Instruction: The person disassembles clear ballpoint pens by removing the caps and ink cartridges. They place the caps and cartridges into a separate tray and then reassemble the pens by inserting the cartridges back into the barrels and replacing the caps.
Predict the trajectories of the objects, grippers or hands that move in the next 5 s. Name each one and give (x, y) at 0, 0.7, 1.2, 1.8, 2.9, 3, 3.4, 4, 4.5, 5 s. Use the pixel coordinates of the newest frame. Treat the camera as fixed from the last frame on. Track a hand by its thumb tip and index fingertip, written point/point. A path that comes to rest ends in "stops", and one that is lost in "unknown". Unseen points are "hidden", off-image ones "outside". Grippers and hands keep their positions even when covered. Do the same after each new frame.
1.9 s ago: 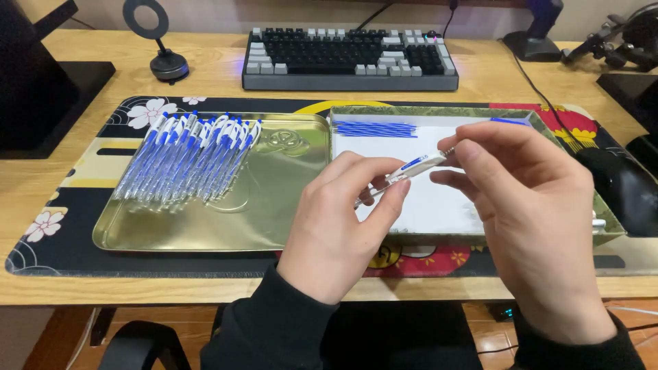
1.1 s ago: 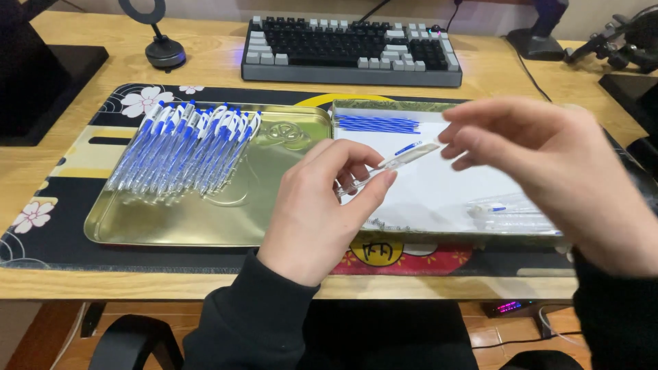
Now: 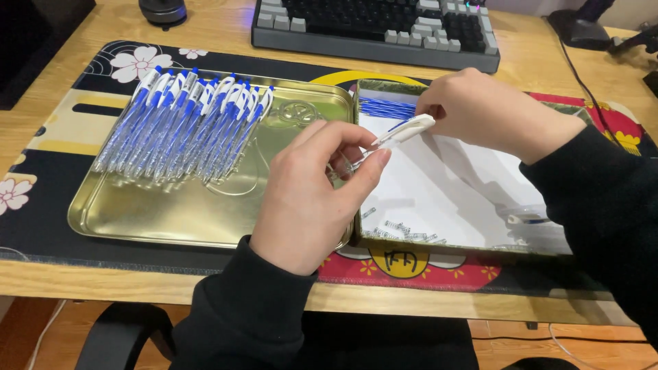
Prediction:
clear pen barrel with white clip: (376, 147) (372, 139) (398, 161) (404, 139) (385, 135) (386, 136) (389, 139) (397, 134) (440, 135) (440, 142)
thin blue ink cartridge: hidden (422, 126) (505, 107) (618, 70) hidden hidden hidden hidden hidden hidden
blue pen plunger cap: hidden hidden hidden hidden hidden hidden hidden (545, 123) (594, 72) (551, 76)
left hand: (381, 156)/(376, 151) (377, 152)/(370, 142) (419, 165)/(387, 196) (425, 145)/(410, 162) (395, 140)/(397, 116) (396, 143)/(393, 118) (397, 144)/(397, 124) (404, 140)/(407, 121) (447, 142)/(464, 120) (438, 153)/(467, 124)
right hand: (427, 126)/(428, 129) (445, 148)/(456, 149) (518, 112)/(492, 100) (618, 68)/(588, 73) (554, 117)/(558, 127) (560, 128)/(565, 137) (547, 142)/(550, 144) (552, 142)/(543, 136) (612, 56)/(623, 44) (570, 60)/(584, 62)

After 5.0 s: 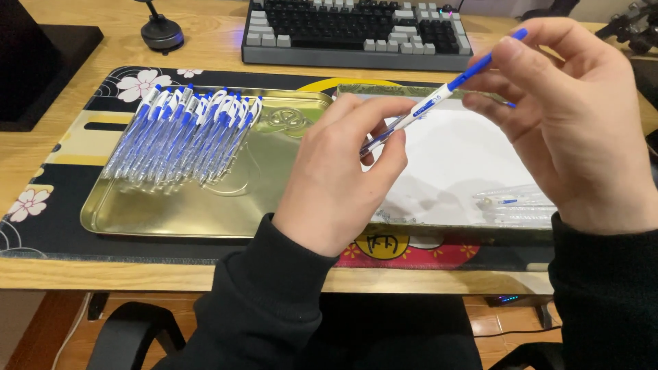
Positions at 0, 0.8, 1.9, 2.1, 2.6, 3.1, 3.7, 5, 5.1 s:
clear pen barrel with white clip: (398, 125) (405, 122) (392, 140) (372, 152) (386, 170) (395, 164) (390, 156) hidden hidden
blue pen plunger cap: (486, 61) (469, 75) (437, 108) (416, 122) (438, 144) (447, 136) (441, 126) hidden hidden
left hand: (396, 134)/(420, 108) (403, 133)/(422, 105) (392, 143)/(404, 121) (370, 154)/(380, 141) (389, 179)/(402, 154) (395, 171)/(407, 154) (395, 161)/(404, 142) (196, 112)/(190, 105) (197, 118)/(191, 108)
right hand: (498, 45)/(511, 46) (477, 59)/(495, 58) (474, 111)/(443, 108) (483, 126)/(451, 128) (465, 159)/(438, 150) (492, 148)/(462, 132) (488, 136)/(457, 118) (526, 117)/(494, 106) (566, 109)/(530, 100)

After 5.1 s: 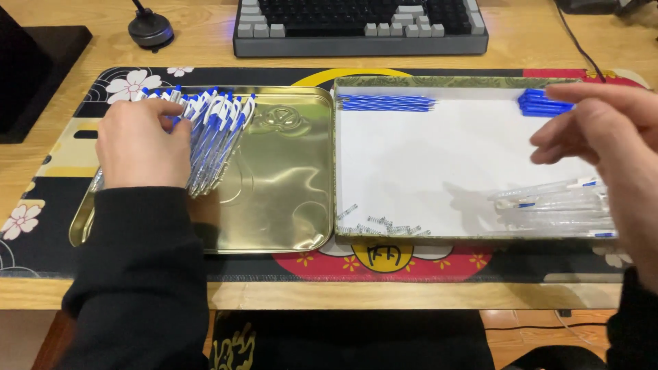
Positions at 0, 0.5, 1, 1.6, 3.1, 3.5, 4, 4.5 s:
clear pen barrel with white clip: hidden (543, 185) (542, 178) (453, 143) (373, 154) (384, 156) (370, 161) (363, 162)
small metal spring: hidden hidden hidden hidden hidden (396, 155) (435, 126) hidden
left hand: (185, 122)/(178, 111) (227, 120)/(241, 120) (260, 128)/(275, 125) (420, 160)/(405, 118) (376, 171)/(380, 161) (390, 175)/(390, 186) (382, 171)/(388, 165) (376, 168)/(382, 160)
right hand: (594, 102)/(550, 91) (559, 174)/(547, 173) (556, 171)/(553, 170) (484, 149)/(484, 149) (384, 180)/(375, 165) (407, 159)/(405, 172) (442, 119)/(443, 108) (470, 104)/(452, 87)

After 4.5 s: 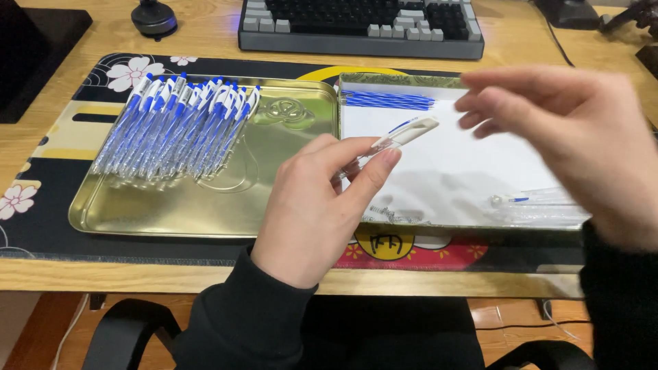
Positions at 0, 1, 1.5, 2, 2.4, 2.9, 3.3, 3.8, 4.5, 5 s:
clear pen barrel with white clip: (376, 150) (369, 147) (335, 127) (364, 146) (367, 124) (369, 126) (365, 135) (363, 137) (395, 131) (406, 128)
thin blue ink cartridge: hidden hidden (377, 136) (453, 102) (508, 37) (426, 94) hidden hidden hidden hidden
blue pen plunger cap: hidden hidden hidden hidden hidden hidden hidden (544, 114) (531, 62) (512, 66)
left hand: (392, 154)/(393, 150) (382, 155)/(384, 151) (351, 141)/(351, 137) (386, 151)/(378, 174) (378, 129)/(376, 128) (378, 131)/(377, 124) (375, 137)/(374, 129) (374, 139)/(374, 134) (397, 140)/(426, 110) (413, 138)/(438, 106)
right hand: (479, 99)/(461, 84) (427, 102)/(423, 116) (429, 143)/(425, 151) (452, 108)/(430, 108) (548, 4)/(526, 18) (452, 116)/(437, 114) (543, 100)/(540, 88) (539, 123)/(536, 113) (553, 41)/(555, 43) (526, 48)/(537, 59)

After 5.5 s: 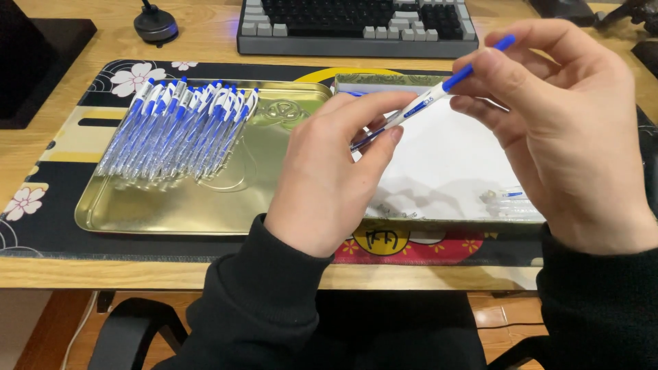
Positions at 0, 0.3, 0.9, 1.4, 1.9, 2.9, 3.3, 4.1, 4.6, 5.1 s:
clear pen barrel with white clip: (392, 122) (391, 128) (394, 130) (385, 131) (364, 117) (195, 116) (172, 111) hidden hidden hidden
blue pen plunger cap: (477, 65) (476, 73) (461, 89) (432, 102) (413, 77) (222, 77) (185, 71) hidden hidden hidden
clear pen barrel with white clip: hidden hidden hidden hidden hidden (537, 190) (537, 190) (549, 145) (355, 151) (268, 156)
left hand: (392, 133)/(418, 99) (391, 138)/(415, 104) (392, 142)/(412, 109) (385, 142)/(403, 110) (363, 120)/(376, 99) (200, 106)/(195, 90) (163, 97)/(172, 97) (313, 136)/(329, 128) (350, 140)/(354, 146) (280, 161)/(286, 160)
right hand: (476, 52)/(487, 46) (472, 64)/(481, 60) (451, 85)/(453, 73) (441, 94)/(417, 106) (475, 101)/(444, 92) (624, 97)/(584, 98) (570, 134)/(558, 129) (563, 146)/(557, 147) (417, 144)/(401, 158) (417, 114)/(414, 117)

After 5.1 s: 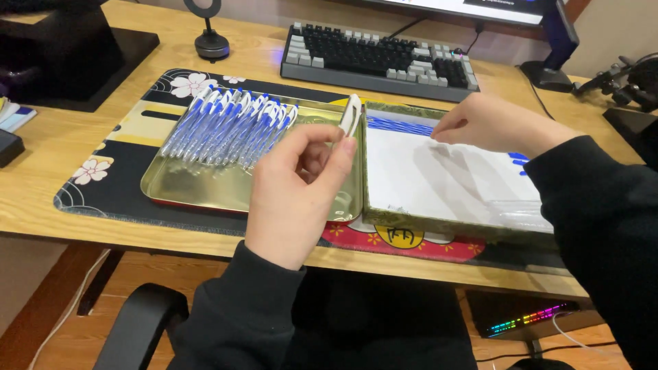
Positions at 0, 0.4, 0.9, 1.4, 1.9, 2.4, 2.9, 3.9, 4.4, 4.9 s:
clear pen barrel with white clip: (342, 139) (348, 146) (358, 155) (402, 164) (416, 163) (379, 146) (362, 147) (374, 144) (409, 159) (403, 157)
small metal spring: hidden hidden (400, 197) (452, 133) (465, 150) hidden hidden hidden hidden hidden
thin blue ink cartridge: hidden hidden hidden hidden hidden hidden hidden (487, 73) (534, 101) (515, 103)
left hand: (349, 144)/(349, 147) (355, 154)/(355, 156) (366, 163)/(364, 168) (416, 163)/(407, 162) (428, 166)/(420, 161) (392, 146)/(383, 140) (372, 150)/(366, 143) (382, 148)/(379, 142) (417, 164)/(413, 157) (410, 161)/(406, 153)
right hand: (436, 136)/(432, 140) (397, 207)/(394, 212) (404, 200)/(394, 200) (464, 128)/(460, 125) (472, 147)/(467, 144) (437, 113)/(436, 129) (403, 129)/(405, 134) (488, 73)/(497, 70) (535, 99)/(544, 98) (518, 98)/(523, 104)

